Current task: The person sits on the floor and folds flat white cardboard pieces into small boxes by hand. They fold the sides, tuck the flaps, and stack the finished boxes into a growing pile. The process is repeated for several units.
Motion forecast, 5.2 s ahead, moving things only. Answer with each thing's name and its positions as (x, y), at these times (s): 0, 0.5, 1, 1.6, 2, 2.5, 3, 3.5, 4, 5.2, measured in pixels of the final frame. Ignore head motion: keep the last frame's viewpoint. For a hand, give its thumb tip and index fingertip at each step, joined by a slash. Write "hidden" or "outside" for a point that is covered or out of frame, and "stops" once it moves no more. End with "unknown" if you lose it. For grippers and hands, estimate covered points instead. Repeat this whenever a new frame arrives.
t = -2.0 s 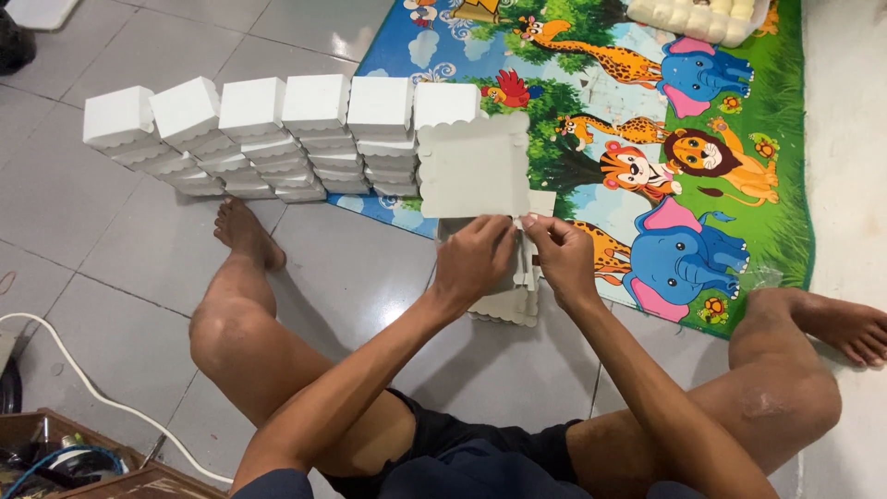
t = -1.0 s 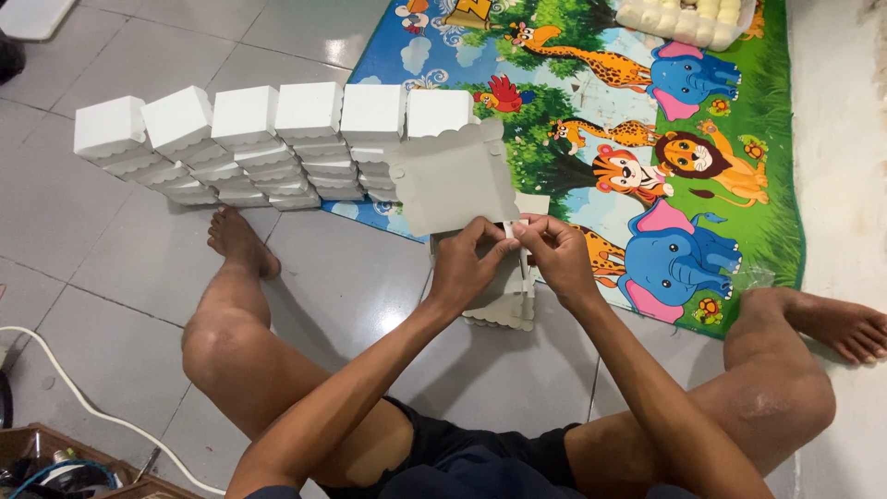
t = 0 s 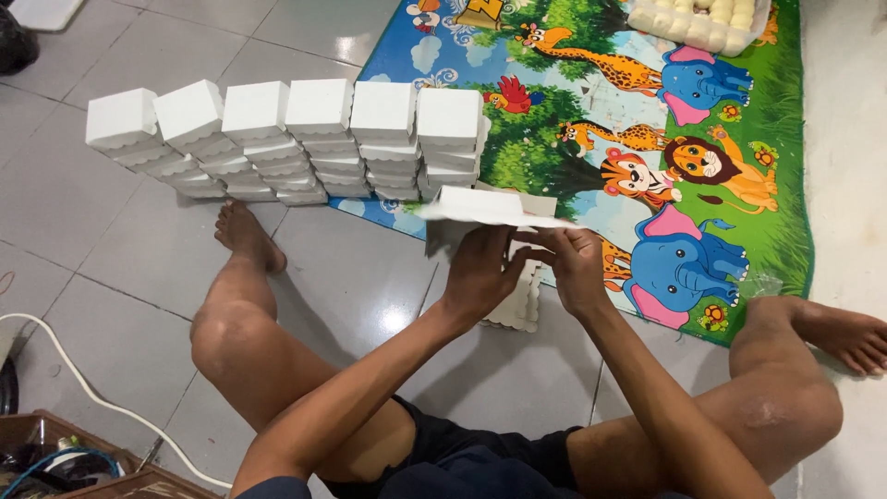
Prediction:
white scalloped-edge cardboard box: (485, 216) (555, 240) (517, 254) (491, 246) (487, 253) (487, 260) (513, 281) (508, 276) (506, 270) (522, 225)
left hand: (527, 244)/(519, 220) (507, 260)/(516, 265) (476, 258)/(490, 251) (517, 248)/(512, 248) (511, 237)/(510, 243) (517, 238)/(517, 239) (524, 241)/(514, 230) (531, 241)/(517, 232) (518, 245)/(527, 236) (466, 238)/(471, 228)
right hand: (539, 222)/(527, 235) (627, 187)/(588, 193) (542, 222)/(546, 213) (530, 223)/(534, 230) (523, 232)/(524, 242) (526, 230)/(527, 242) (532, 226)/(531, 245) (528, 235)/(527, 234) (532, 245)/(537, 245) (640, 192)/(574, 178)

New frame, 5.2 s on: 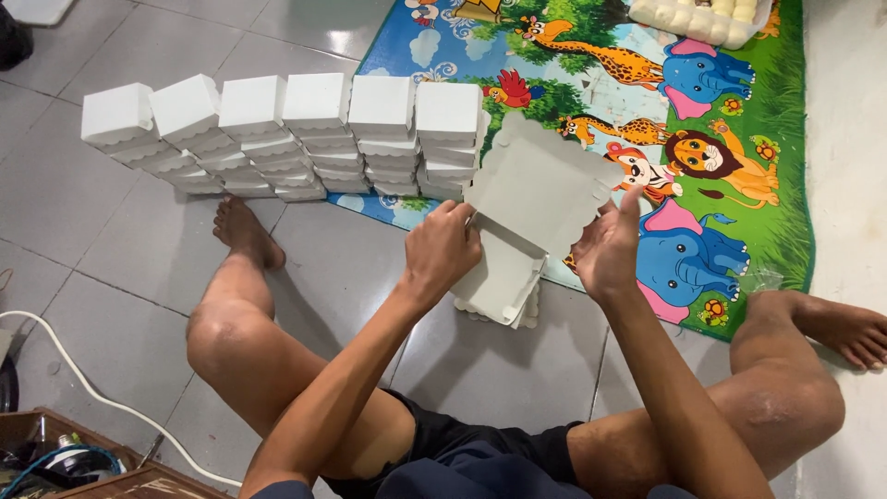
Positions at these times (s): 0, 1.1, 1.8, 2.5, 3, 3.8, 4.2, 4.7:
white scalloped-edge cardboard box: (524, 219) (520, 267) (515, 265) (514, 269) (509, 263) (498, 246) (494, 242) (490, 239)
left hand: (467, 232)/(472, 223) (489, 205)/(496, 174) (482, 202)/(483, 193) (496, 207)/(504, 192) (538, 244)/(519, 236) (513, 228)/(519, 225) (517, 227)/(518, 224) (522, 232)/(521, 228)
right hand: (643, 185)/(576, 172) (575, 207)/(569, 189) (572, 213)/(566, 195) (577, 215)/(565, 206) (551, 220)/(539, 219) (523, 228)/(525, 229) stops

